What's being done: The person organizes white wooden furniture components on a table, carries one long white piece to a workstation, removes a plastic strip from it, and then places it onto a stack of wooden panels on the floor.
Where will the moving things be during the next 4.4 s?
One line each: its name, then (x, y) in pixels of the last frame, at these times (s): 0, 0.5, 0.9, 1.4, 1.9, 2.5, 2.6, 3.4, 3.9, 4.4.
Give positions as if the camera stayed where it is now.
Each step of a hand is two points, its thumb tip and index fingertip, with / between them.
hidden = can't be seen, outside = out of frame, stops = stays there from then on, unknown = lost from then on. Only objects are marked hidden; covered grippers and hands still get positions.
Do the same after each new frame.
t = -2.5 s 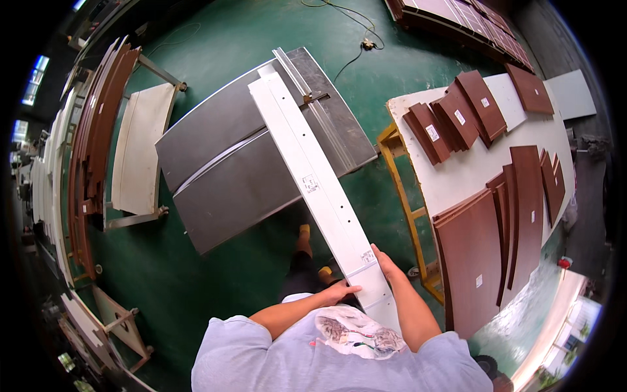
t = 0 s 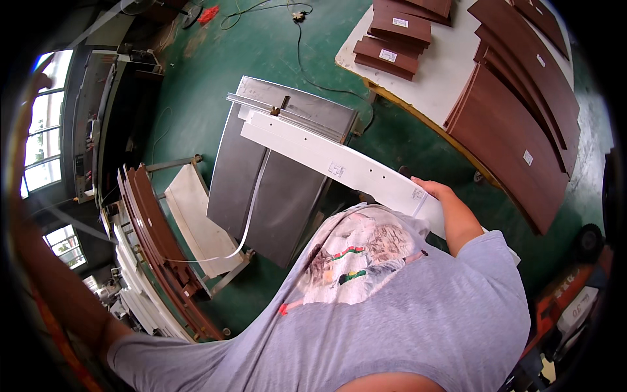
bundle of long white boards: (345, 171) (351, 175) (353, 178) (354, 179) (354, 178) (350, 166) (351, 166) (351, 164) (352, 165) (355, 160)
white plastic strap: hidden (233, 164) (248, 148) (231, 114) (236, 137) (242, 101) (242, 103) (271, 126) (270, 128) (276, 120)

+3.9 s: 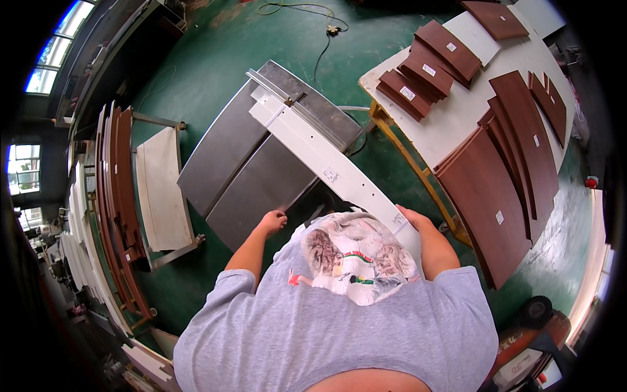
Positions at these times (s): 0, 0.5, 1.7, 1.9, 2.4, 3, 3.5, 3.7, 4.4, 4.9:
bundle of long white boards: (339, 177) (342, 174) (322, 181) (308, 213) (249, 249) (186, 223) (166, 154) (167, 125) (207, 46) outside
white plastic strap: (275, 116) (282, 111) (264, 126) (243, 162) (192, 191) (146, 158) (145, 98) (156, 78) (216, 4) hidden
left hand: (289, 218)/(288, 218) (308, 176)/(305, 179) (299, 166)/(300, 166) (282, 198)/(280, 196) (223, 243)/(238, 225) (177, 233)/(195, 215) (158, 166)/(176, 163) (160, 135)/(175, 136) (195, 49)/(202, 56) outside/(239, 1)

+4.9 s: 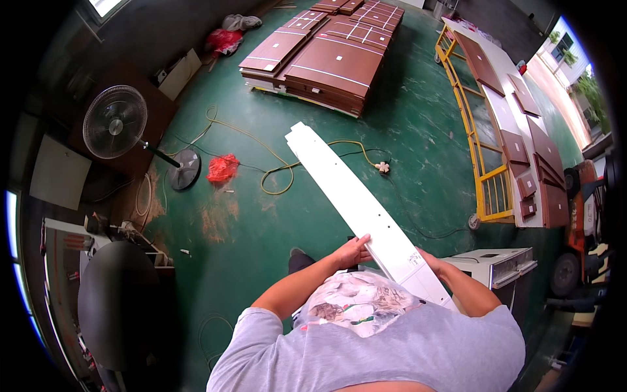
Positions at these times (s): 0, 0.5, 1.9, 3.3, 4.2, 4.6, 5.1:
bundle of long white boards: (370, 221) (327, 168) (281, 61) (299, 64) (298, 62) (306, 64) (309, 68)
left hand: (370, 232)/(377, 236) (300, 124)/(312, 135) (290, 47)/(291, 53) (298, 64)/(297, 58) (298, 61)/(298, 55) (301, 56)/(301, 49) (305, 55)/(307, 50)
right hand: (414, 247)/(401, 253) (377, 173)/(367, 193) (226, 110)/(226, 110) (269, 95)/(274, 101) (272, 90)/(275, 95) (280, 87)/(281, 92) (281, 90)/(283, 95)

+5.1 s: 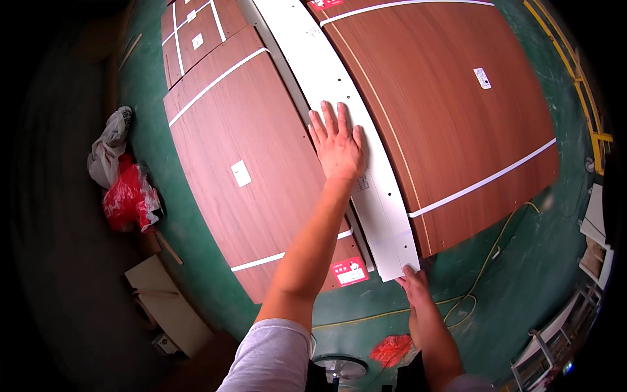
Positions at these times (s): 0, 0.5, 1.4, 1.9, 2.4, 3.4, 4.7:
bundle of long white boards: (345, 122) (313, 108) (361, 172) (360, 84) stops
left hand: (357, 128)/(337, 105) (354, 127)/(325, 103) (204, 195)/(209, 195) (267, 260)/(249, 246) (196, 370)/(199, 371) (108, 124)/(112, 127) (223, 296)/(227, 291)
right hand: (407, 268)/(404, 260) (393, 260)/(392, 255) (401, 258)/(395, 253) (432, 319)/(434, 316) outside (190, 389)/(188, 385) outside

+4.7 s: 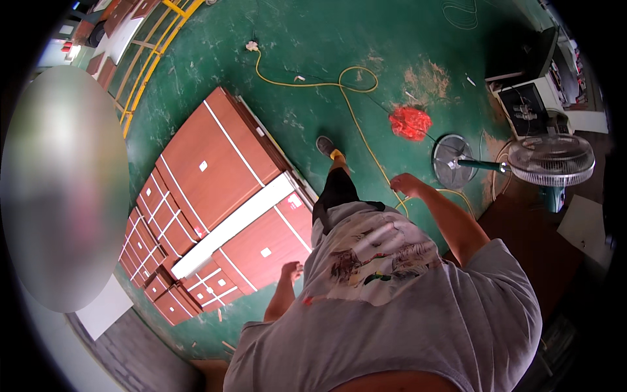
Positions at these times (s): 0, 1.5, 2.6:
left hand: (299, 262)/(301, 261) (173, 93)/(179, 94) (157, 158)/(164, 157)
right hand: (396, 189)/(397, 190) (227, 15)/(233, 15) (161, 67)/(167, 62)

